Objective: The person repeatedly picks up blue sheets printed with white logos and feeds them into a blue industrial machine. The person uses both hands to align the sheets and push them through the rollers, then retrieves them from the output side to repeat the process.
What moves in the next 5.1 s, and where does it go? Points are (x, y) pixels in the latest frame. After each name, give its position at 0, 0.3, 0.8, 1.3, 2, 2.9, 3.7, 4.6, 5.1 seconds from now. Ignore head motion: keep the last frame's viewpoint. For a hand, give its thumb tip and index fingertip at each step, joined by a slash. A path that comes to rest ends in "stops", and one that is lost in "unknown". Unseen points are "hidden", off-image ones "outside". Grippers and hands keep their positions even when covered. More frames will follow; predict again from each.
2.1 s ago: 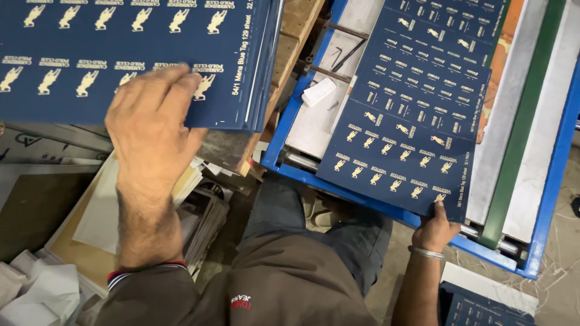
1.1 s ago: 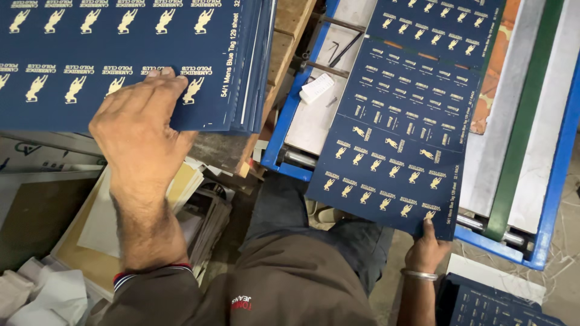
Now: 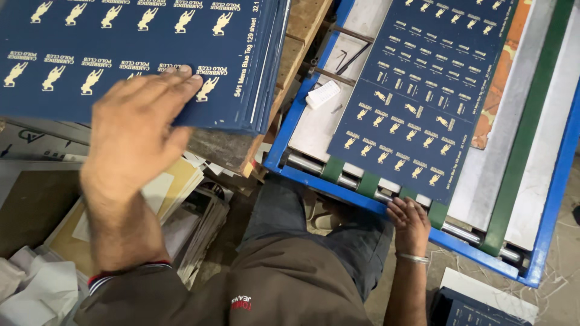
blue printed logo sheet: (127, 43) (150, 53) (314, 66) (420, 110) (404, 132) (401, 141) (420, 100) (442, 57) (442, 57)
blue printed logo sheet: hidden (10, 33) (10, 33) (117, 36) (116, 40) (135, 32) (134, 27) (250, 52) (377, 73)
left hand: (185, 125)/(190, 82) (224, 122)/(230, 89) (286, 191)/(279, 132) (218, 78)/(206, 54) (216, 106)/(189, 73) (213, 101)/(194, 72) (211, 101)/(193, 69) (322, 171)/(332, 137) (248, 132)/(232, 78)
right hand: (413, 204)/(406, 198) (388, 180)/(379, 164) (402, 156)/(418, 137) (442, 204)/(452, 197) (437, 216)/(444, 210) (423, 239)/(431, 235) (427, 207)/(424, 208) (351, 185)/(345, 150) (421, 181)/(434, 170)

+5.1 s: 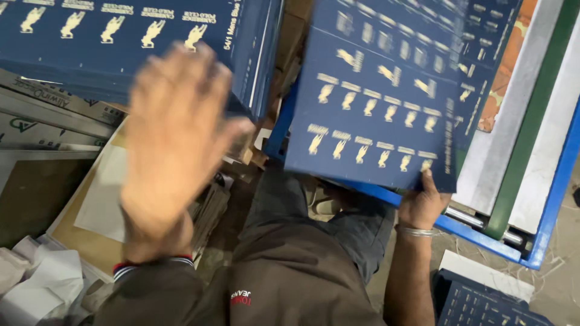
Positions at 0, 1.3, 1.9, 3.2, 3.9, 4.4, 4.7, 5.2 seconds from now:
blue printed logo sheet: (385, 59) (418, 115) (411, 128) (476, 56) stops
blue printed logo sheet: (113, 27) (110, 34) (120, 28) (119, 3) outside (154, 23) (292, 58) (426, 87)
blue printed logo sheet: hidden hidden hidden hidden hidden hidden (46, 24) (87, 36)
left hand: (245, 127)/(224, 69) (198, 88)/(183, 58) (204, 84)/(184, 55) (212, 75)/(192, 54) (206, 81)/(187, 52) (241, 106)/(247, 98) (342, 215)/(346, 168) (202, 97)/(165, 39)
right hand: (427, 170)/(441, 158) (439, 211)/(449, 204) (422, 232)/(430, 225) (426, 193)/(426, 188) (423, 197)/(424, 192) (375, 173)/(365, 148) (379, 151)/(378, 131) (458, 184)/(470, 186)

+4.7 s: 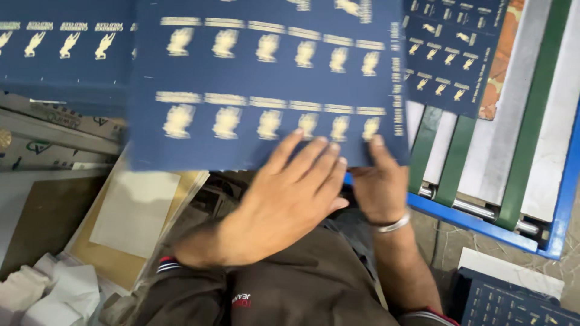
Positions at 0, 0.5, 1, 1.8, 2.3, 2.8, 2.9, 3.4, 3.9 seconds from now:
blue printed logo sheet: (272, 50) (400, 73) (390, 78) (425, 61) (427, 41) (446, 5) stops
blue printed logo sheet: (63, 41) (97, 49) (127, 42) (127, 26) (124, 17) (131, 16) (130, 16) (127, 14) outside
left hand: (340, 203)/(340, 157) (203, 99)/(166, 49) (194, 96)/(176, 67) (186, 78)/(175, 65) (193, 71)/(175, 67) (197, 74)/(175, 69) (195, 74)/(176, 70) (155, 85)/(155, 60) (341, 178)/(344, 132)
right hand: (376, 142)/(374, 123) (464, 174)/(476, 175) (436, 218)/(447, 211) (441, 196)/(449, 191) (444, 173)/(446, 169) (433, 189)/(430, 184) (433, 191)/(429, 186) (411, 167)/(406, 159) (378, 128)/(368, 112)

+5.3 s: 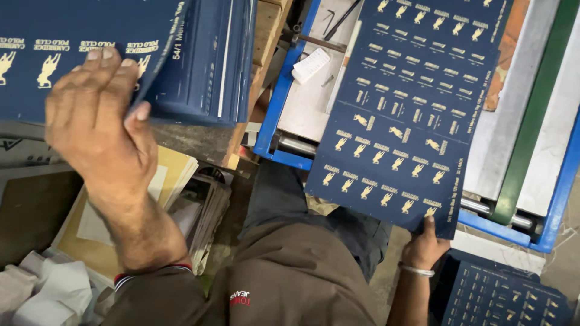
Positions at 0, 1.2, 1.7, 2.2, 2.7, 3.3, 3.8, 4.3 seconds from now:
blue printed logo sheet: (405, 109) (426, 69) (429, 46) (429, 46) (429, 46) (429, 46) hidden hidden
blue printed logo sheet: (82, 36) (91, 41) (89, 42) (143, 68) (333, 62) (413, 88) (404, 98) (401, 111)
blue printed logo sheet: hidden hidden hidden hidden (74, 49) (86, 54) (83, 49) (97, 39)
left hand: (138, 102)/(130, 67) (152, 108)/(135, 92) (145, 127)/(134, 88) (243, 158)/(249, 130) (228, 176)/(191, 120) (151, 119)/(136, 86) (158, 95)/(139, 79) (163, 91)/(141, 78)
right hand: (430, 217)/(440, 210) (432, 186)/(427, 183) (415, 186)/(410, 179) (360, 185)/(343, 140) (417, 151)/(426, 133) (454, 187)/(464, 177) (444, 200)/(453, 190) (434, 219)/(444, 210)

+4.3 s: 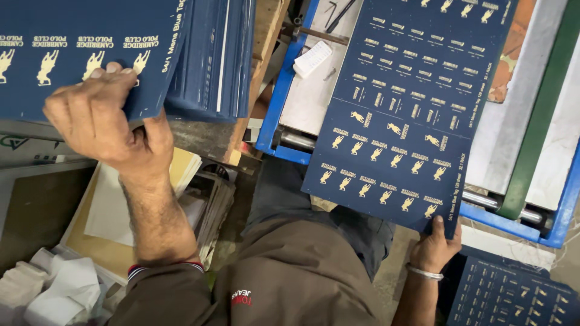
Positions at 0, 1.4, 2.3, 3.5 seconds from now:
blue printed logo sheet: (403, 109) (439, 56) stops
blue printed logo sheet: (86, 38) (81, 38) (332, 47) (417, 100)
blue printed logo sheet: hidden hidden (47, 59) (75, 27)
left hand: (158, 90)/(134, 77) (140, 114)/(121, 77) (257, 192)/(226, 130) (140, 44)/(128, 20)
right hand: (438, 216)/(448, 206) (430, 182)/(429, 174) (418, 132)/(432, 112) (444, 196)/(453, 190)

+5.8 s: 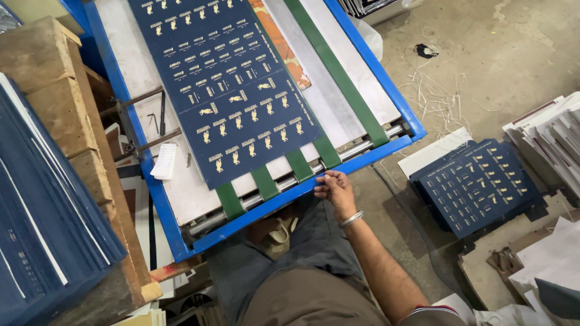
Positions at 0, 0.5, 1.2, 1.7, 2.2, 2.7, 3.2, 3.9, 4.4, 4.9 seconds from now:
blue printed logo sheet: hidden outside (98, 150) (212, 122) (215, 146) (203, 149) (188, 130) (7, 200) stops
blue printed logo sheet: hidden hidden outside outside outside outside outside outside (78, 195) (225, 96)
right hand: (328, 176)/(327, 174) (222, 207)/(205, 189) (263, 150)/(264, 135) (326, 144)/(327, 131) (340, 178)/(340, 166) (336, 172)/(335, 159) (321, 147)/(320, 142) (260, 173)/(251, 167) (233, 159)/(226, 137) (320, 136)/(321, 126)

